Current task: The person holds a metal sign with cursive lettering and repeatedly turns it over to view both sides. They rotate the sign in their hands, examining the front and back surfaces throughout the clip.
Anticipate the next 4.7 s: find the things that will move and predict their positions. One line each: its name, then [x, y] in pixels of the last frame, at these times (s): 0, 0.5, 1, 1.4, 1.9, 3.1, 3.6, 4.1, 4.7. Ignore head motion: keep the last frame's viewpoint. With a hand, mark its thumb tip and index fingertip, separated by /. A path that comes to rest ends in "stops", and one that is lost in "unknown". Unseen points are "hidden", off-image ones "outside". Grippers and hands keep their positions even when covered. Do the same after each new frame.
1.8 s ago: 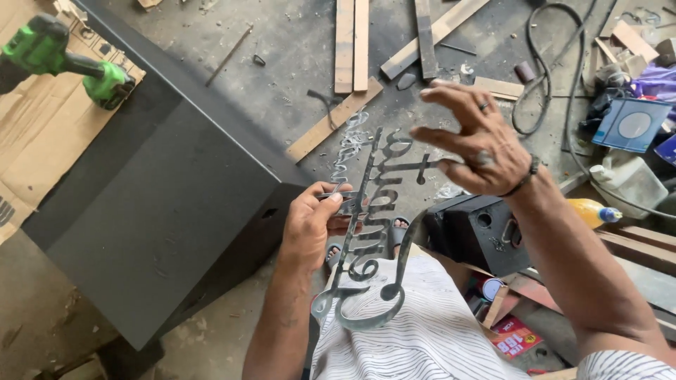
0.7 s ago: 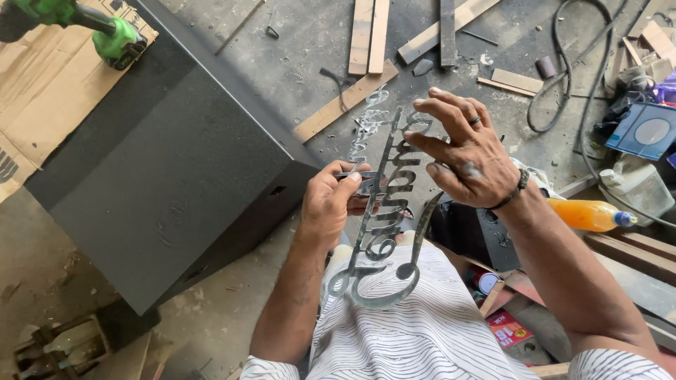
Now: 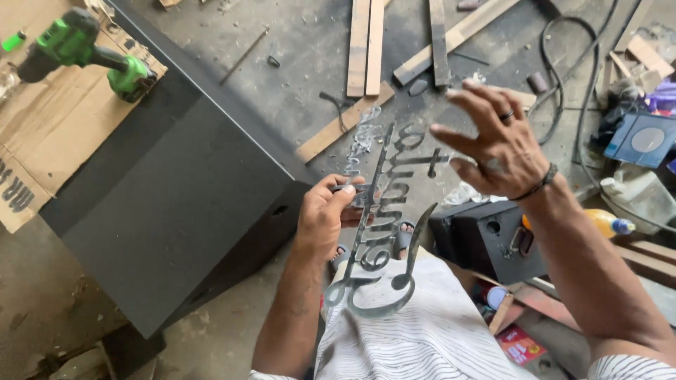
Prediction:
cursive lettering metal sign: [377, 208] [374, 206] [372, 203] [323, 200] [347, 207] [397, 209] stops
left hand: [348, 186]/[353, 183] [350, 187]/[349, 186] [347, 184]/[352, 186] [306, 192]/[307, 186] [333, 195]/[334, 192] [376, 189]/[378, 191] [374, 188]/[379, 195] [376, 187]/[381, 200] [372, 188]/[374, 197]
right hand: [446, 166]/[431, 136] [460, 161]/[434, 120] [460, 212]/[430, 185] [511, 256]/[518, 240] [487, 274]/[496, 256] [485, 198]/[468, 166] [485, 194]/[471, 154] [469, 192]/[461, 157] [470, 207]/[448, 186]

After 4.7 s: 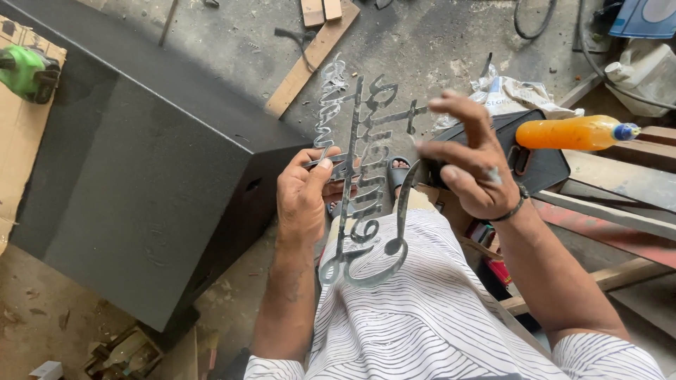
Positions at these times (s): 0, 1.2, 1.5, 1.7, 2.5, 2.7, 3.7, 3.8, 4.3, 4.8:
cursive lettering metal sign: [359, 176] [355, 175] [279, 158] [271, 163] [375, 154] [396, 151] [382, 158] stops
left hand: [330, 161]/[337, 170] [325, 160]/[328, 165] [262, 168]/[261, 149] [245, 173]/[246, 158] [347, 144]/[348, 135] [363, 148]/[366, 144] [355, 164]/[362, 154] [355, 163]/[362, 154] [353, 162]/[360, 154] [351, 162]/[358, 150]
right hand: [443, 170]/[414, 148] [447, 166]/[423, 133] [463, 170]/[461, 156] [479, 214]/[492, 192] [508, 157]/[503, 135] [467, 138]/[454, 101] [394, 148]/[383, 104] [388, 152]/[377, 108] [391, 150]/[375, 110] [397, 147]/[378, 112]

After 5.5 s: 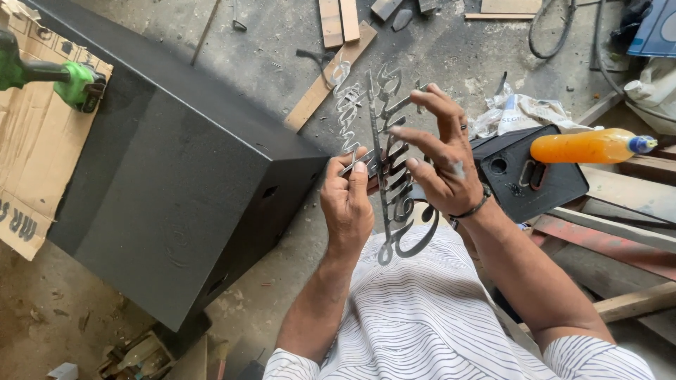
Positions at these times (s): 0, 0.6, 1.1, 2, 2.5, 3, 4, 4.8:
left hand: [352, 165]/[359, 154] [350, 168]/[358, 157] [355, 165]/[359, 162] [355, 160]/[358, 158] [355, 157]/[363, 147] [342, 159]/[349, 149] [360, 172]/[364, 172] [341, 167]/[345, 158]
right hand: [408, 161]/[387, 134] [412, 156]/[400, 116] [404, 170]/[394, 119] [398, 193]/[384, 141] [408, 173]/[400, 130] [429, 166]/[421, 141] [434, 110]/[414, 77] [479, 157]/[488, 136]

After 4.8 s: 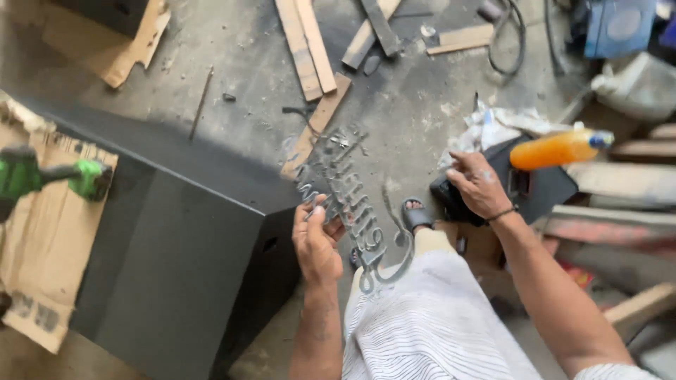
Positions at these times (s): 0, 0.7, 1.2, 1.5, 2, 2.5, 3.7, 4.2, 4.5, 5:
cursive lettering metal sign: [349, 208] [353, 200] [372, 192] [378, 195] [361, 204] [358, 205] [348, 202] [354, 200] stops
left hand: [318, 212]/[321, 202] [334, 208]/[336, 202] [349, 197]/[350, 195] [352, 194]/[356, 199] [337, 203]/[341, 209] [332, 204]/[336, 209] stops
right hand: [448, 177]/[453, 156] [493, 223]/[507, 201] [503, 193]/[497, 179] [407, 204]/[394, 174] [381, 207]/[362, 174] [382, 206]/[360, 174] [368, 229]/[344, 201] [365, 205]/[353, 180] [376, 207]/[356, 187] [382, 212]/[368, 190]

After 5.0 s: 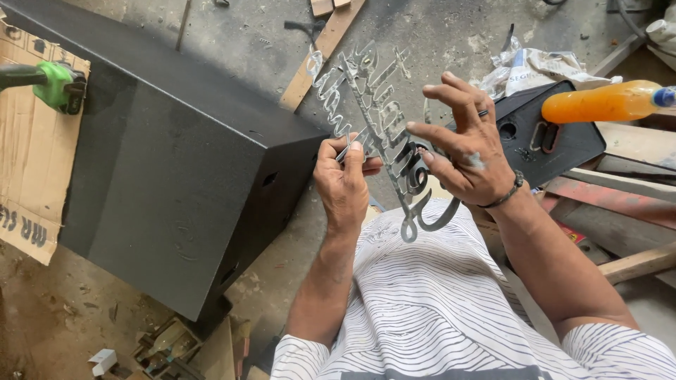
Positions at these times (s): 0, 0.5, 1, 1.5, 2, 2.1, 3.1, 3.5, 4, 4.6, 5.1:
cursive lettering metal sign: [382, 139] [379, 140] [375, 143] [374, 134] [400, 123] [399, 120] [409, 128] [414, 129] [379, 138] [379, 139] [371, 136]
left hand: [355, 144]/[360, 140] [351, 145]/[355, 140] [346, 146]/[344, 145] [371, 157]/[355, 140] [393, 152]/[376, 133] [393, 151]/[379, 129] [383, 194]/[347, 140] [314, 228]/[363, 170] [356, 233]/[355, 179] [361, 231]/[357, 185] [358, 227]/[354, 181]
right hand: [420, 156]/[404, 128] [423, 171]/[406, 148] [534, 132]/[523, 111] [515, 189]/[535, 165] [513, 185]/[526, 157] [514, 173]/[525, 152] [449, 134]/[458, 115] [463, 114]/[488, 81] [480, 112]/[486, 91] [416, 161]/[400, 138] [409, 166]/[389, 135]

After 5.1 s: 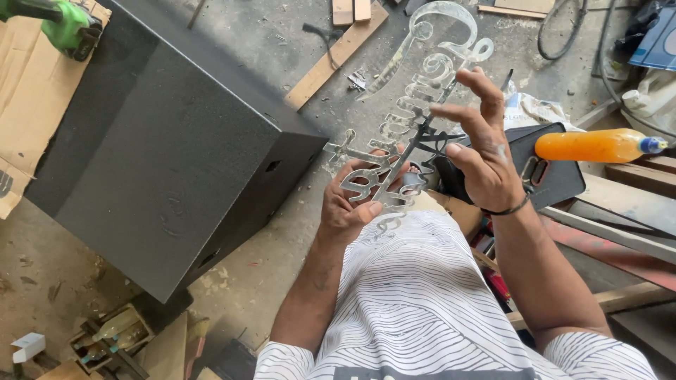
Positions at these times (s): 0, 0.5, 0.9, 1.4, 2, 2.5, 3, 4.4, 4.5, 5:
cursive lettering metal sign: [408, 119] [394, 117] [381, 113] [381, 117] [379, 117] [373, 115] [371, 116] [343, 113] [346, 121] [366, 139]
left hand: [380, 207]/[381, 162] [383, 208]/[378, 154] [384, 209]/[372, 140] [377, 209]/[363, 138] [374, 206]/[360, 136] [372, 205]/[357, 135] [368, 205]/[353, 134] [305, 201]/[309, 136] [303, 197]/[308, 133] [343, 185]/[339, 139]
right hand: [448, 147]/[431, 118] [432, 187]/[410, 137] [441, 217]/[405, 182] [443, 214]/[411, 185] [444, 225]/[407, 196] [433, 248]/[395, 216] [440, 236]/[407, 203] [477, 197]/[488, 176] [487, 209]/[505, 188] [497, 207]/[516, 190]

